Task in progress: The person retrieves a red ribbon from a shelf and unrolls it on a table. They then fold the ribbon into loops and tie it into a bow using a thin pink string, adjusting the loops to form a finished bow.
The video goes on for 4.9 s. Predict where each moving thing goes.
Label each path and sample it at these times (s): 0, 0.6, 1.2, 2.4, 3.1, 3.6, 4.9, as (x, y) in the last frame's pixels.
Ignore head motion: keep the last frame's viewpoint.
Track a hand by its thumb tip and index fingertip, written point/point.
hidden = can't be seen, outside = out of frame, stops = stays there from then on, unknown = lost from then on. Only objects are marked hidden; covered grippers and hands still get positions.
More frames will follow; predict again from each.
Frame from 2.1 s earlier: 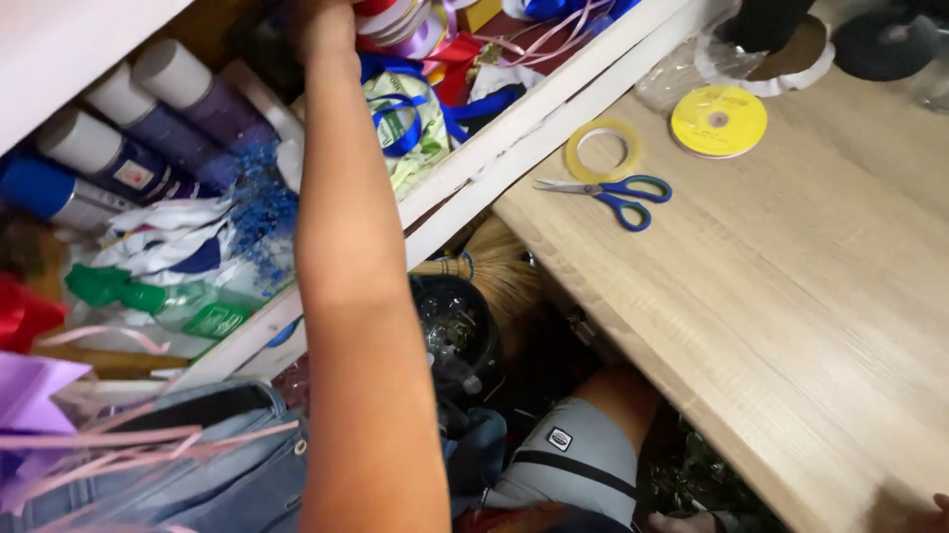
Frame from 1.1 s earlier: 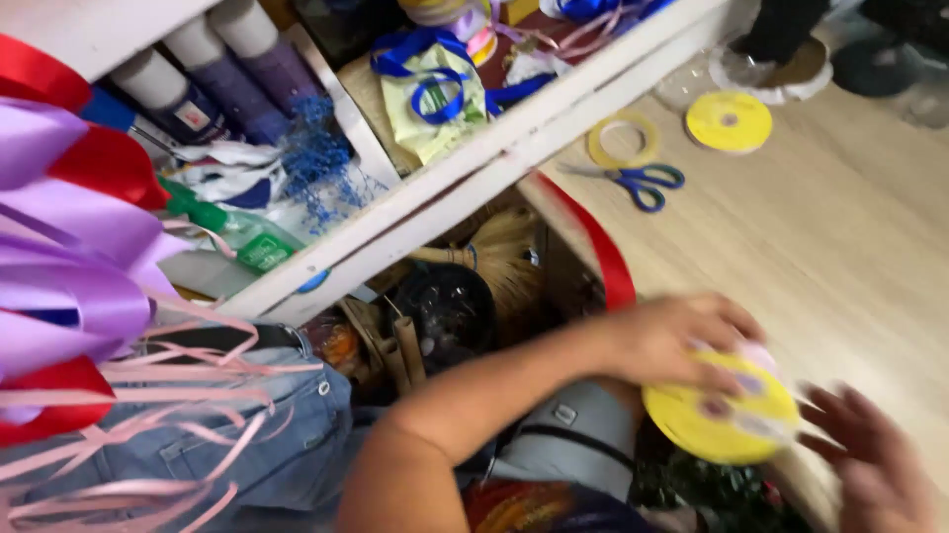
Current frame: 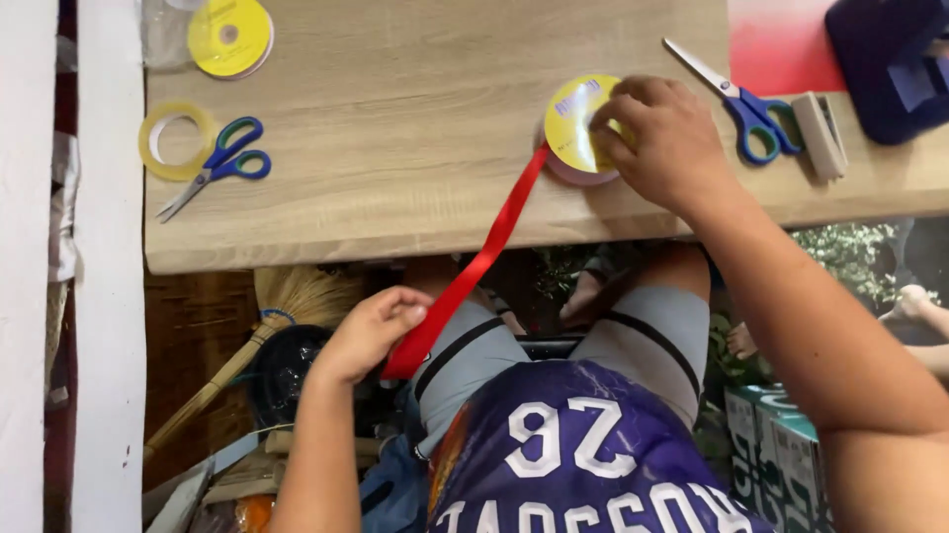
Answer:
red ribbon spool with yellow label: (589, 129) (566, 105) (584, 81) (613, 59) (619, 62) (611, 57) (547, 225)
left hand: (423, 311)/(430, 304) (534, 274)/(523, 256) (405, 328)/(402, 342) (161, 271)/(224, 140) (448, 348)/(443, 311) (499, 240)/(492, 201) (516, 225)/(576, 170)
right hand: (605, 135)/(600, 123) (584, 121)/(579, 106) (601, 85)/(596, 82) (597, 167)/(591, 143) (659, 115)/(654, 94) (644, 60)/(672, 31) (545, 172)/(526, 149)

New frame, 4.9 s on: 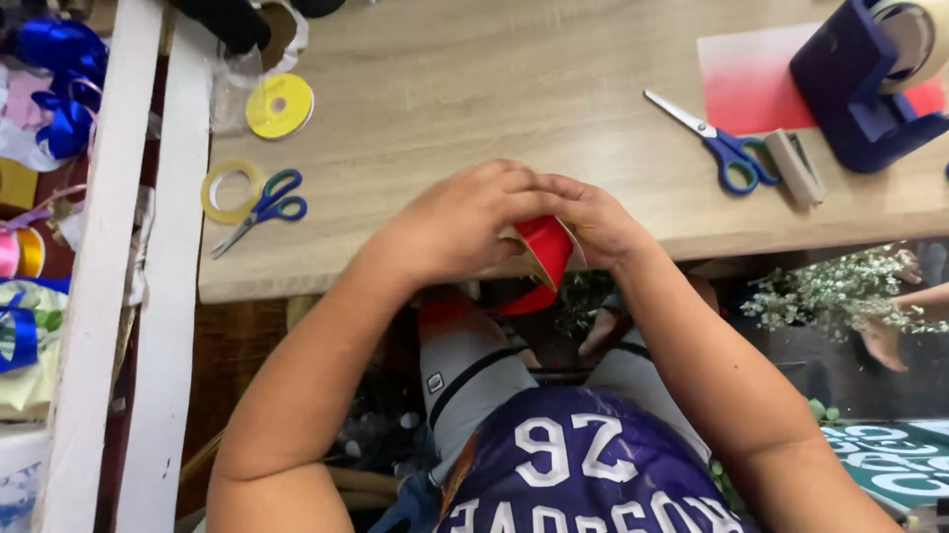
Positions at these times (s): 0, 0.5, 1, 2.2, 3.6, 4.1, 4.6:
red ribbon spool with yellow label: (543, 246) (500, 209) (529, 243) (546, 285) (506, 242) (558, 131) (558, 141)
left hand: (514, 245)/(562, 195) (469, 224)/(484, 162) (515, 274)/(498, 197) (544, 315)/(544, 259) (495, 265)/(522, 228) (551, 200)/(579, 185) (501, 257)/(501, 232)
right hand: (543, 201)/(526, 182) (558, 240)/(547, 246) (558, 239)/(561, 237) (574, 263)/(592, 265) (630, 246)/(641, 251) (643, 270)/(647, 271) (507, 309)/(495, 295)

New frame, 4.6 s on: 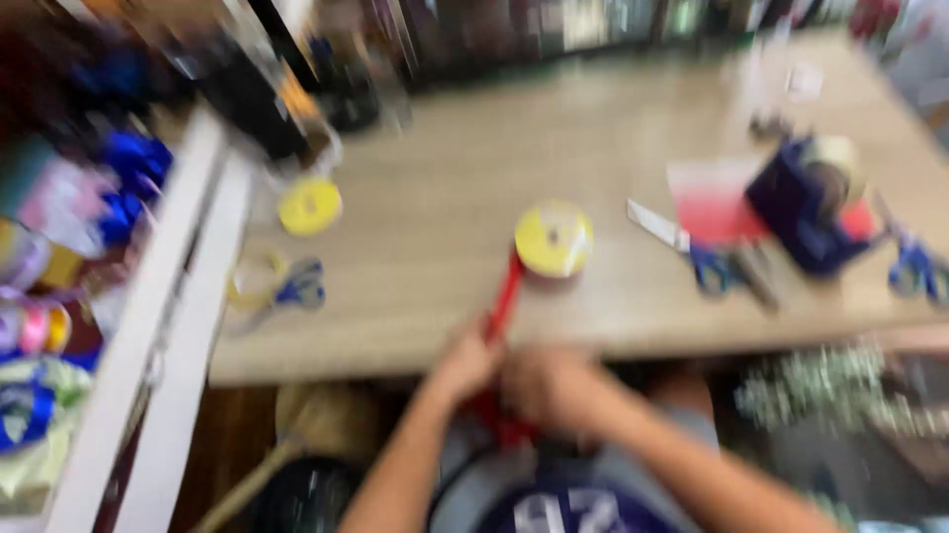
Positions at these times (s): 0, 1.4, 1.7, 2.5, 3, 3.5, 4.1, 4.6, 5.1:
red ribbon spool with yellow label: (553, 241) (614, 171) (621, 170) (616, 172) (641, 152) (643, 165) (662, 151) (656, 159) (639, 157)
left hand: (503, 343)/(502, 320) outside/(214, 486) (464, 348)/(447, 321) (499, 411)/(492, 410) (412, 510)/(396, 484) (502, 417)/(506, 428) (417, 463)/(397, 433) (463, 435)/(462, 447) (443, 442)/(468, 451)
right hand: (510, 392)/(499, 379) (631, 171)/(625, 156) (635, 186)/(625, 161) (635, 183)/(617, 172) (657, 167)/(642, 148) (664, 176)/(647, 160) (667, 169)/(662, 145) (673, 184)/(666, 155) (659, 171)/(652, 141)

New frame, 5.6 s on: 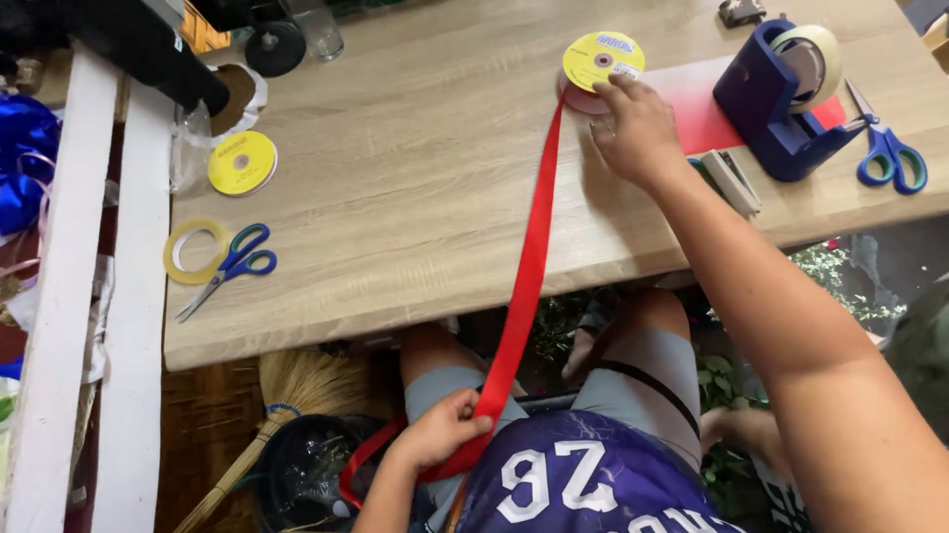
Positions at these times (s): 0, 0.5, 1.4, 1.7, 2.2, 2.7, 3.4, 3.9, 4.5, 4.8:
red ribbon spool with yellow label: (603, 68) (582, 81) stops
left hand: (488, 423)/(482, 419) (393, 479)/(392, 471) (434, 432)/(449, 417) (446, 407)/(468, 353) (438, 326)/(460, 304) (393, 289)/(398, 274) (448, 324)/(449, 298) (444, 378)/(440, 377) (453, 369)/(457, 335) (443, 330)/(428, 346)
right hand: (590, 127)/(592, 87) (612, 97)/(619, 51) (502, 424)/(489, 398) (471, 385)/(443, 345) (475, 318)/(452, 292) (496, 294)/(500, 287) (465, 325)/(458, 315) (478, 340)/(484, 342) (467, 354)/(467, 354) (519, 297)/(527, 300)

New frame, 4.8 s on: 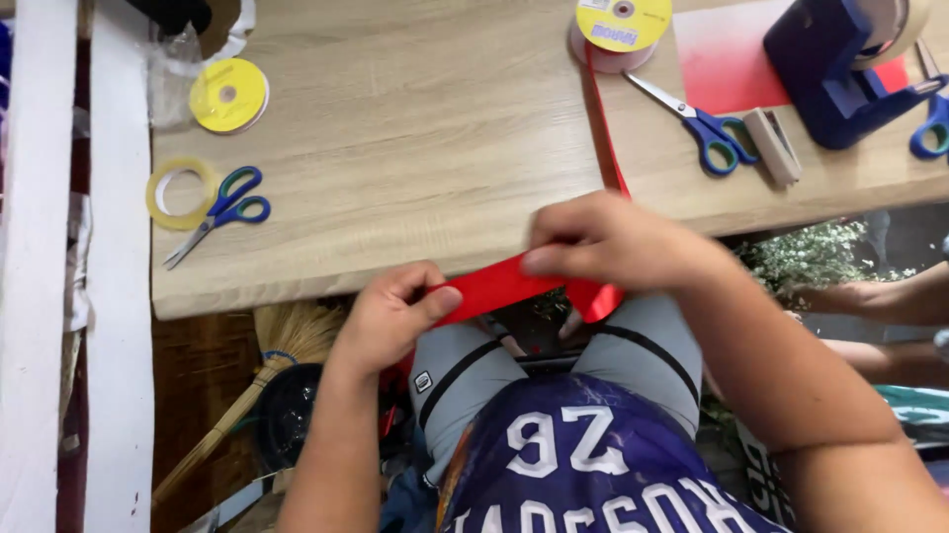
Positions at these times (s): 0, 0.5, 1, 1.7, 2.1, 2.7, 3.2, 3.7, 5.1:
left hand: (451, 296)/(434, 312) (337, 382)/(342, 383) (439, 347)/(423, 359) (443, 332)/(430, 348) (517, 328)/(510, 333) (502, 342)/(493, 346) (495, 323)/(486, 325) (309, 126)/(304, 113) (407, 492)/(397, 496)
right hand: (536, 266)/(544, 269) (674, 292)/(657, 271) (685, 320)/(687, 323) (668, 289)/(672, 294) (602, 310)/(585, 259) (575, 313)/(552, 292) (573, 315)/(564, 305) (542, 237)/(548, 250) (556, 242)/(557, 245)

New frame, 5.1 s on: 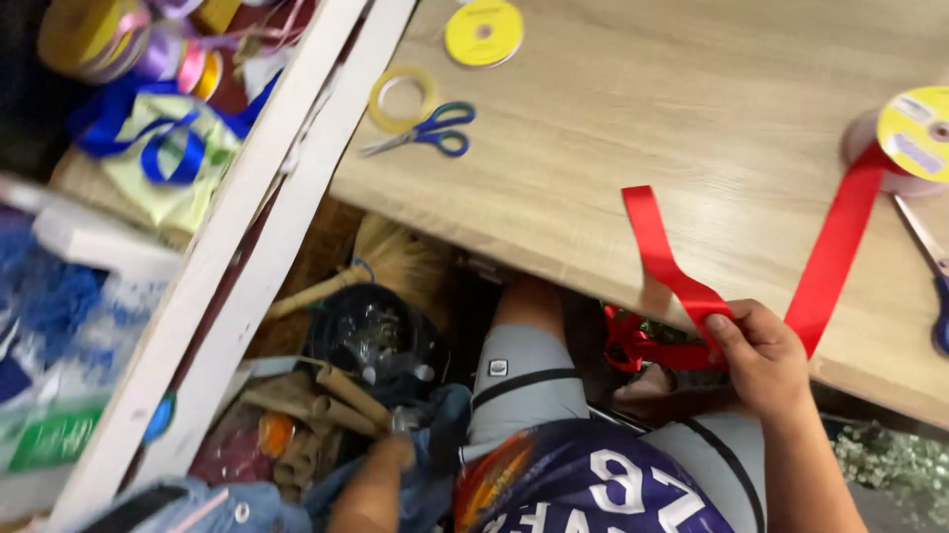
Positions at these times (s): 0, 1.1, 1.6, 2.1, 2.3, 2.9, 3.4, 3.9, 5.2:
red ribbon spool with yellow label: (919, 138) (919, 138) (919, 138) (919, 138) (919, 138) (933, 134) (748, 56) stops
thin pink ribbon spool with yellow label: (483, 33) (630, 133) (681, 255) (869, 238) outside outside stops
left hand: (418, 448)/(406, 445) (594, 141)/(602, 110) (653, 314)/(664, 206) (843, 293)/(813, 178) (944, 369)/(927, 250) (886, 218)/(929, 161) (752, 278)/(748, 253) (697, 288)/(694, 303) (683, 373)/(685, 357)
right hand: (716, 320)/(714, 323) (724, 306)/(720, 277) (712, 291)/(736, 245) (671, 330)/(667, 329) (694, 340)/(685, 347) (731, 357)/(714, 359) (718, 328)/(705, 329) (748, 334)/(755, 310) (678, 427)/(663, 421)

